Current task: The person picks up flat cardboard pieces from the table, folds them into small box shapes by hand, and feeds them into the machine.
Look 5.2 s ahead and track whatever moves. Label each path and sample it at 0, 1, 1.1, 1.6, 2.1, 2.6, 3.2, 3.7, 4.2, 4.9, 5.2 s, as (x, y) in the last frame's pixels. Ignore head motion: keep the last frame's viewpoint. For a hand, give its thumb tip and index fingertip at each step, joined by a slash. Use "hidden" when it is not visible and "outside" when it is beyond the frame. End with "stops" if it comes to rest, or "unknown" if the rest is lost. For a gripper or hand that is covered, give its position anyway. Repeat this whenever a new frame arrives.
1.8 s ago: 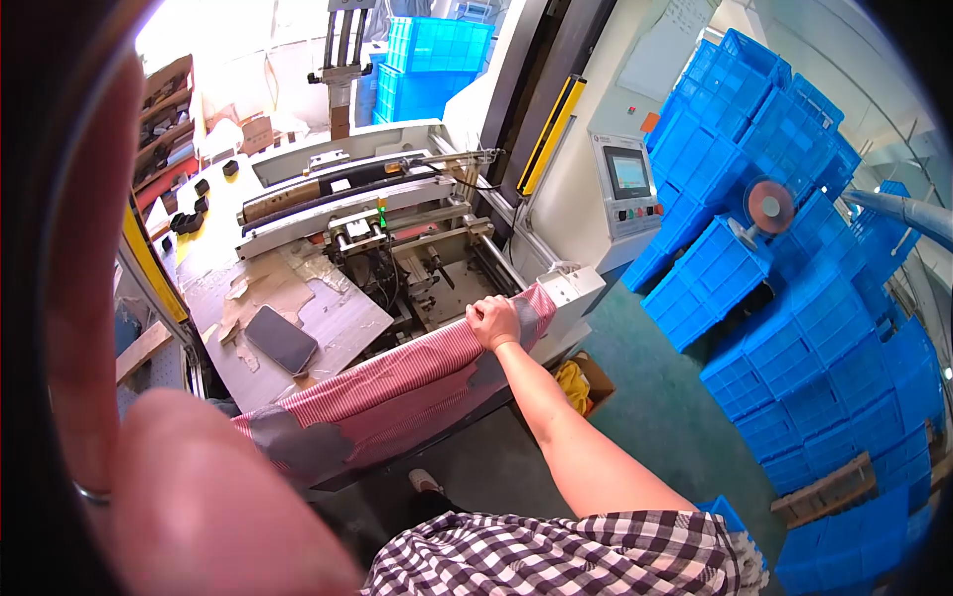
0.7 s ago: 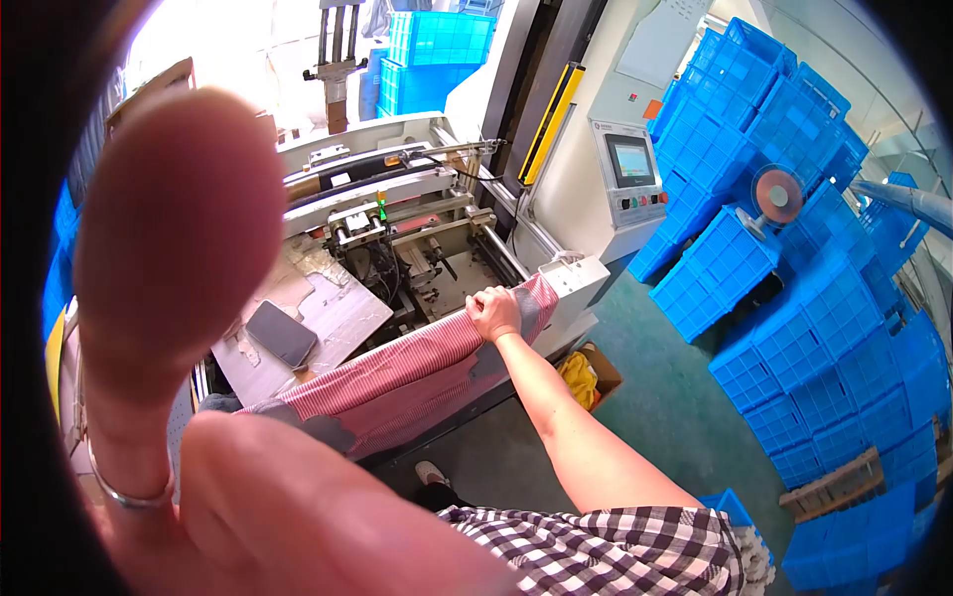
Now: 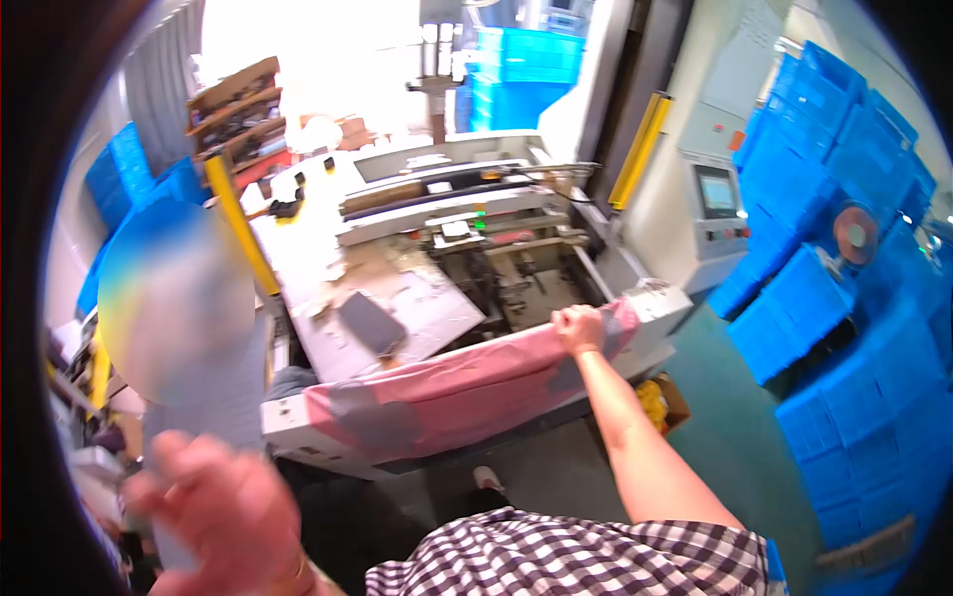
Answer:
dark cross-shaped cardboard piece: hidden outside outside outside (241, 583) (213, 425) (440, 235) (459, 158) (444, 116) hidden hidden
left hand: (186, 586)/(176, 468) (297, 402)/(284, 390) (299, 409)/(284, 395) (292, 550)/(285, 546) (261, 584)/(258, 583) (248, 436)/(247, 436) (425, 279)/(420, 273) (437, 206)/(437, 194) (434, 137)/(426, 108) (230, 470)/(232, 473) (261, 595)/(253, 594)
right hand: (555, 313)/(562, 319) (559, 310)/(567, 315) (559, 310)/(568, 315) (564, 306)/(572, 310) (578, 301)/(585, 307) (564, 311)/(567, 318) (468, 273)/(458, 240) (457, 200)/(450, 177) (447, 133)/(444, 110) (370, 333)/(365, 337) (258, 383)/(254, 378)

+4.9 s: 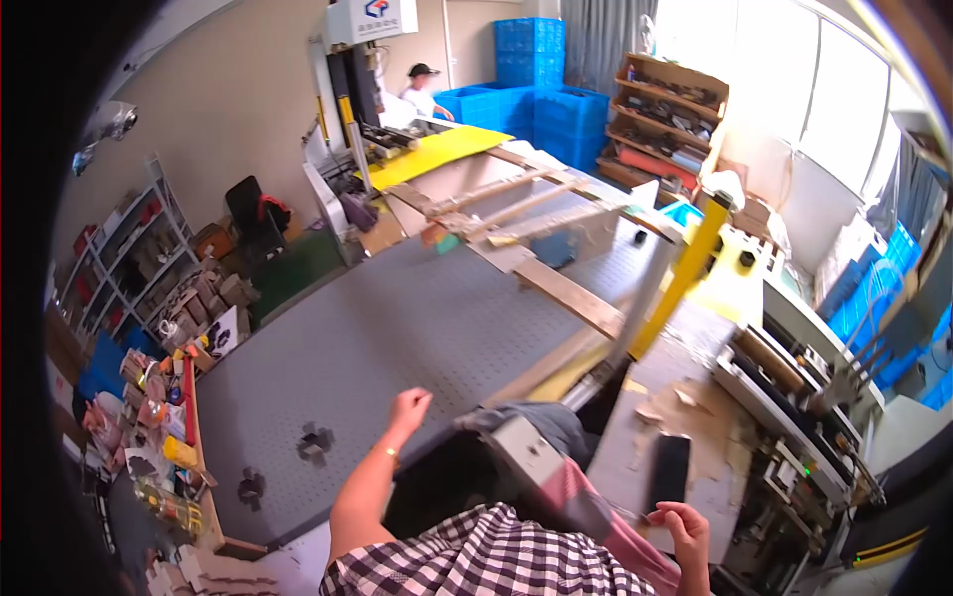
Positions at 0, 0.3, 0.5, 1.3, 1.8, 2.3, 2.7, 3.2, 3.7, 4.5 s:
dark cross-shaped cardboard piece: (314, 443) (314, 443) (327, 433) (641, 505) (779, 507) (850, 393) hidden hidden hidden hidden
dark cross-shaped cardboard piece: (252, 487) (252, 487) (252, 487) (252, 487) (252, 487) (252, 487) (252, 487) (252, 487) (356, 423) (709, 565)
left hand: (431, 399)/(429, 400) (325, 444)/(320, 435) (330, 440)/(327, 439) (632, 498)/(637, 486) (754, 503)/(765, 495) (841, 381)/(855, 351) (808, 432)/(832, 396) (356, 421)/(353, 417) (351, 421)/(350, 425) (704, 559)/(711, 550)
right hand: (665, 511)/(658, 506) (543, 414)/(544, 403) (522, 397)/(524, 394) (661, 508)/(677, 475) (769, 515)/(790, 486) (851, 397)/(863, 374) (842, 451)/(845, 439) (544, 504)/(539, 492) (451, 482)/(450, 465) (710, 569)/(722, 542)

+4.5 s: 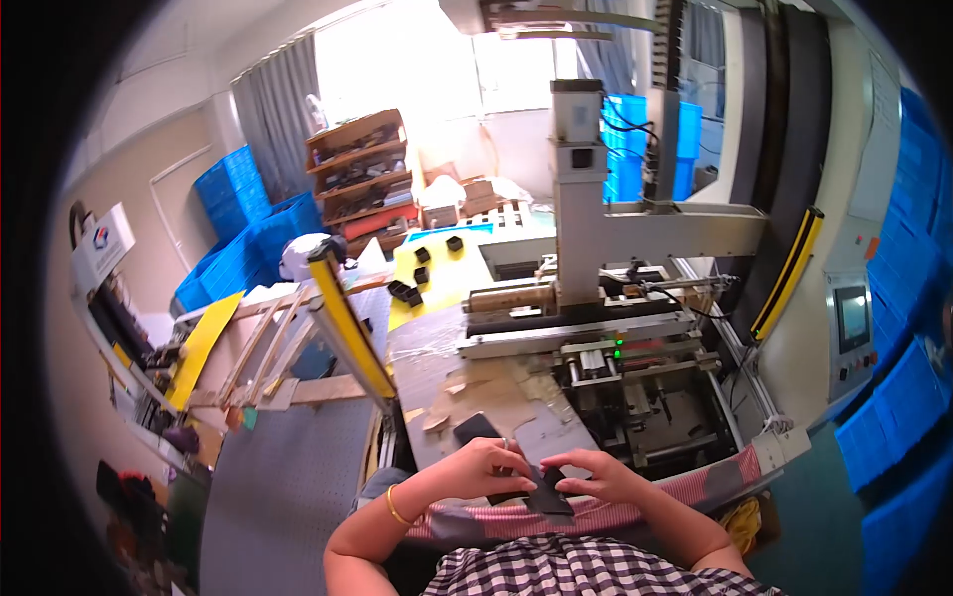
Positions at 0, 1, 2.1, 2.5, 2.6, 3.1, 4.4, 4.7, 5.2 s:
dark cross-shaped cardboard piece: (542, 487) (592, 225) hidden hidden hidden hidden hidden hidden hidden
dark cross-shaped cardboard piece: hidden hidden outside (242, 546) (246, 542) (522, 524) hidden hidden hidden
left hand: (527, 488)/(529, 477) (571, 250)/(563, 211) outside (286, 535)/(289, 533) (315, 529)/(311, 521) (515, 510)/(511, 497) (559, 334)/(558, 292) (341, 477)/(342, 475) outside
right hand: (558, 487)/(545, 461) (587, 247)/(589, 217) (337, 561)/(334, 558) (338, 549)/(330, 542) (362, 529)/(349, 515) (546, 502)/(536, 475) (588, 324)/(580, 326) (497, 497)/(486, 486) (329, 572)/(318, 564)

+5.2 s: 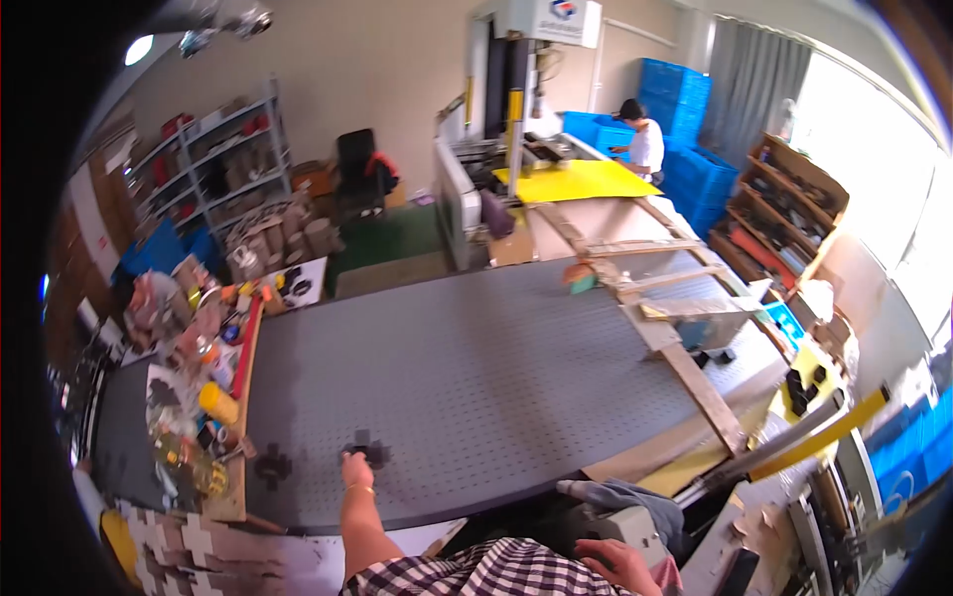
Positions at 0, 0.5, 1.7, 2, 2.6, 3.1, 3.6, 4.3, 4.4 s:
dark cross-shaped cardboard piece: (366, 451) (621, 567) hidden hidden hidden hidden hidden hidden hidden
dark cross-shaped cardboard piece: (271, 466) (271, 466) (271, 466) (271, 466) (271, 466) (349, 454) (572, 529) outside outside
left hand: (361, 456)/(356, 454) (618, 520)/(617, 510) (833, 582)/(852, 569) (880, 534)/(899, 510) (637, 487)/(634, 483) (349, 462)/(346, 453) (579, 506)/(579, 495) outside outside
right hand: (583, 562)/(581, 543) (678, 585)/(684, 566) (839, 594)/(860, 576) (882, 544)/(898, 528) outside (533, 549)/(525, 538) (639, 581)/(644, 558) outside outside

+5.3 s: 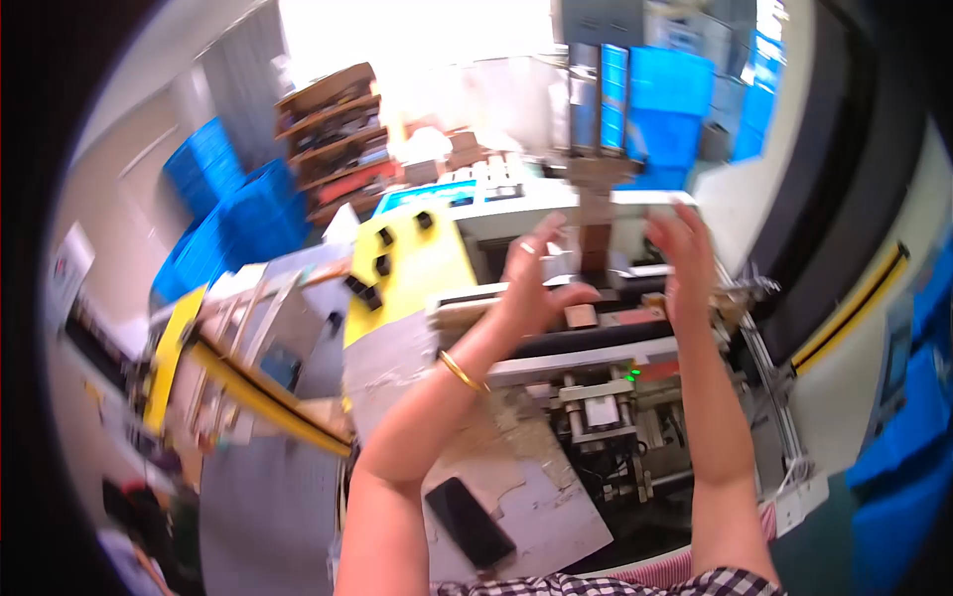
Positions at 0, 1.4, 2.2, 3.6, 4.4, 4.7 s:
left hand: (582, 299)/(566, 238) outside (532, 551)/(545, 526) (296, 570)/(301, 569) outside outside
right hand: (652, 251)/(645, 226) outside (572, 554)/(578, 506) outside outside outside

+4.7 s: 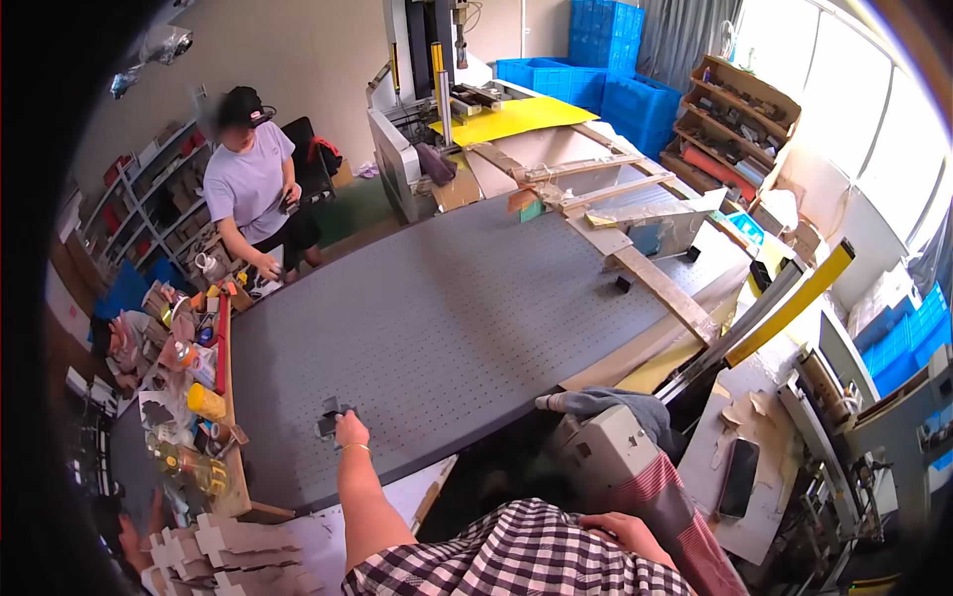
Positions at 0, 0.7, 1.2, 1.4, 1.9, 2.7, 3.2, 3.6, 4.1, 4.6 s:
dark cross-shaped cardboard piece: (337, 422) (476, 370) (758, 539) (789, 541) (873, 438) hidden hidden hidden hidden hidden
dark cross-shaped cardboard piece: hidden (243, 456) (243, 456) (243, 456) (243, 456) (243, 456) (265, 409) (397, 369) (792, 595) (866, 525)
left hand: (355, 423)/(352, 416) (476, 370)/(477, 372) (771, 531)/(777, 527) (796, 538)/(802, 534) (876, 430)/(886, 406) (525, 366)/(523, 367) (300, 457)/(295, 448) (431, 388)/(433, 389) (761, 566)/(767, 562) (800, 517)/(817, 507)
right hand: (589, 533)/(583, 519) (582, 502)/(579, 481) (750, 546)/(767, 523) (785, 552)/(801, 529) (882, 442)/(888, 428) (656, 537)/(647, 529) (489, 474)/(480, 460) (544, 504)/(538, 482) (745, 574)/(757, 554) (816, 527)/(837, 505)

